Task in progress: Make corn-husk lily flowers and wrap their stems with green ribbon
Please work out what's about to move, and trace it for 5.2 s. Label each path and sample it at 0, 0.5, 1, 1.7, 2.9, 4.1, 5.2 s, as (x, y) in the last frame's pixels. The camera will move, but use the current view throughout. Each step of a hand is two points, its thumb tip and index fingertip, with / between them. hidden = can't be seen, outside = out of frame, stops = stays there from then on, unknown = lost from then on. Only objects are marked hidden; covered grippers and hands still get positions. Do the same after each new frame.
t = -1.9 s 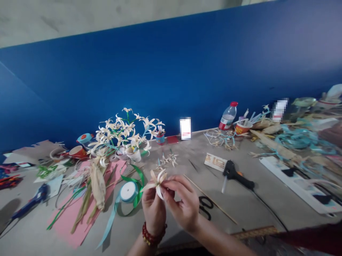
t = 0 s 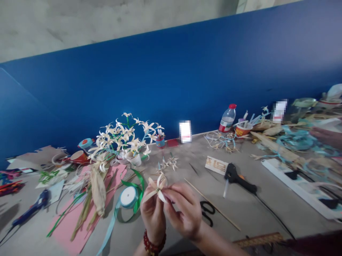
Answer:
right hand: (169, 199)/(161, 195) (169, 199)/(161, 194) (171, 195)/(164, 187) (168, 195)/(160, 184) (168, 196)/(159, 189) (169, 198)/(161, 198) (168, 192)/(165, 193)

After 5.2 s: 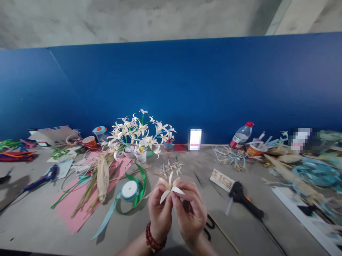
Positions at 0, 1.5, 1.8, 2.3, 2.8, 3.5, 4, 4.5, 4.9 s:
corn-husk lily flower: (170, 188) (172, 185) (172, 186) (172, 185) (167, 179) (173, 194) (177, 199) (176, 197) (175, 195)
left hand: (171, 191)/(172, 198) (173, 191)/(175, 193) (174, 191)/(175, 194) (173, 190)/(174, 193) (170, 187)/(170, 191) (173, 199)/(172, 199) (180, 205)/(178, 208) (177, 201)/(174, 206) (176, 200)/(174, 205)
right hand: (176, 194)/(174, 194) (178, 191)/(177, 193) (178, 191)/(177, 192) (177, 190)/(177, 192) (177, 197)/(173, 192) (182, 199)/(181, 196) (181, 203)/(181, 202) (179, 199)/(178, 199) (178, 198)/(176, 198)

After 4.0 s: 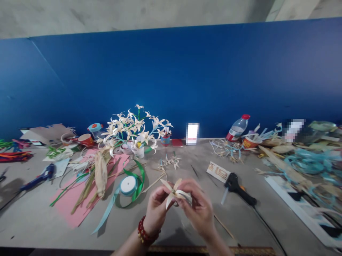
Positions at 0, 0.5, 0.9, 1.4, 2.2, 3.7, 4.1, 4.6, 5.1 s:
corn-husk lily flower: (174, 192) (173, 189) (171, 188) (171, 188) (171, 183) (166, 182) (166, 181) (174, 181) (174, 181)
black hot glue gun: (236, 187) (236, 187) (236, 187) (236, 187) (236, 187) (244, 185) (250, 182) (247, 177) (203, 207)
printed cardboard piece: (218, 172) (218, 172) (218, 172) (218, 172) (218, 172) (218, 172) (230, 175) (225, 179) (220, 179)
left hand: (177, 197)/(174, 200) (174, 193)/(171, 198) (173, 193)/(171, 197) (173, 192)/(172, 197) (173, 189)/(171, 193) (165, 190)/(164, 192) (166, 190)/(164, 191) (175, 189)/(174, 192) (177, 189)/(176, 191)
right hand: (178, 195)/(178, 195) (176, 192)/(174, 192) (175, 190)/(173, 191) (175, 189)/(174, 193) (184, 187)/(180, 187) (244, 191)/(245, 184) (246, 187)/(247, 187) (244, 182)/(242, 181) (195, 210)/(197, 213)

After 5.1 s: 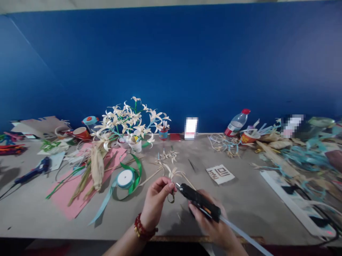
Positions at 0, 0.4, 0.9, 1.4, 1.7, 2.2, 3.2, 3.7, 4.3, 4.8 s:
corn-husk lily flower: (171, 176) (170, 175) (171, 175) (170, 175) (170, 175) (170, 175) (171, 174) (163, 170) (162, 182) (124, 179)
black hot glue gun: (199, 201) (193, 196) (195, 197) (194, 198) (193, 198) (193, 198) (195, 196) (225, 171) (228, 185) (230, 188)
left hand: (173, 183)/(172, 185) (171, 183)/(170, 185) (172, 183)/(171, 186) (172, 183)/(172, 186) (172, 183)/(171, 186) (172, 183)/(170, 185) (173, 181)/(171, 185) (165, 179)/(163, 182) (163, 191)/(160, 193) (128, 189)/(127, 193)
right hand: (191, 204)/(192, 206) (186, 198)/(187, 201) (187, 199)/(189, 201) (188, 200)/(190, 204) (187, 200)/(191, 205) (188, 199)/(193, 205) (190, 196)/(194, 202) (222, 178)/(226, 176) (224, 193)/(223, 188) (160, 214)/(160, 212)

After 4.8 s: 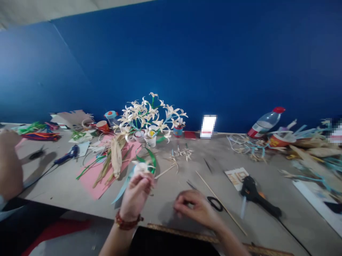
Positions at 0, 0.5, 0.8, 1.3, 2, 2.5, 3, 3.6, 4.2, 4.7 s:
corn-husk lily flower: (143, 169) (81, 201) (103, 193) (166, 173) (178, 177) (180, 177) (180, 177) (181, 180) (180, 179) (183, 178)
green ribbon strip: (152, 159) (146, 176) (142, 177) (168, 213) (185, 226) (182, 214) (180, 211) (175, 213) (175, 209) (146, 190)
left hand: (147, 179)/(146, 183) (89, 201)/(88, 202) (106, 196)/(105, 199) (168, 184)/(166, 185) (179, 189)/(176, 189) (182, 189)/(178, 190) (182, 187)/(178, 189) (182, 190)/(178, 192) (182, 189)/(178, 192) (183, 187)/(180, 190)
right hand: (177, 207)/(176, 206) (150, 179)/(146, 177) (150, 184)/(149, 185) (178, 187)/(174, 190) (182, 188)/(184, 189) (182, 185)/(186, 187) (183, 182)/(186, 185) (183, 184)/(184, 185) (183, 184)/(185, 180) (188, 185)/(188, 186)

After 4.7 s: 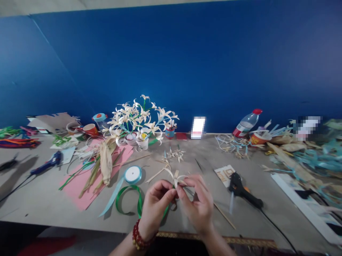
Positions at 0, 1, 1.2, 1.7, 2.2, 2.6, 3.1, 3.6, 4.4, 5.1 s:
green ribbon strip: (138, 195) (138, 194) (137, 194) (137, 194) (137, 194) (137, 194) (137, 194) (165, 205) (165, 206) (166, 209)
left hand: (176, 189)/(173, 192) (174, 188)/(174, 193) (174, 188)/(173, 191) (175, 190)/(174, 191) (170, 188)/(166, 184) (171, 189)/(170, 185) (171, 185)/(169, 182) (170, 185)/(168, 181) (169, 184)/(167, 182) (171, 186)/(170, 180)
right hand: (181, 185)/(181, 187) (179, 185)/(180, 188) (179, 185)/(181, 190) (176, 185)/(176, 180) (179, 182)/(177, 179) (177, 182)/(176, 180) (175, 180)/(174, 180) (174, 181)/(174, 181) (174, 183)/(174, 184) (175, 183)/(174, 186)

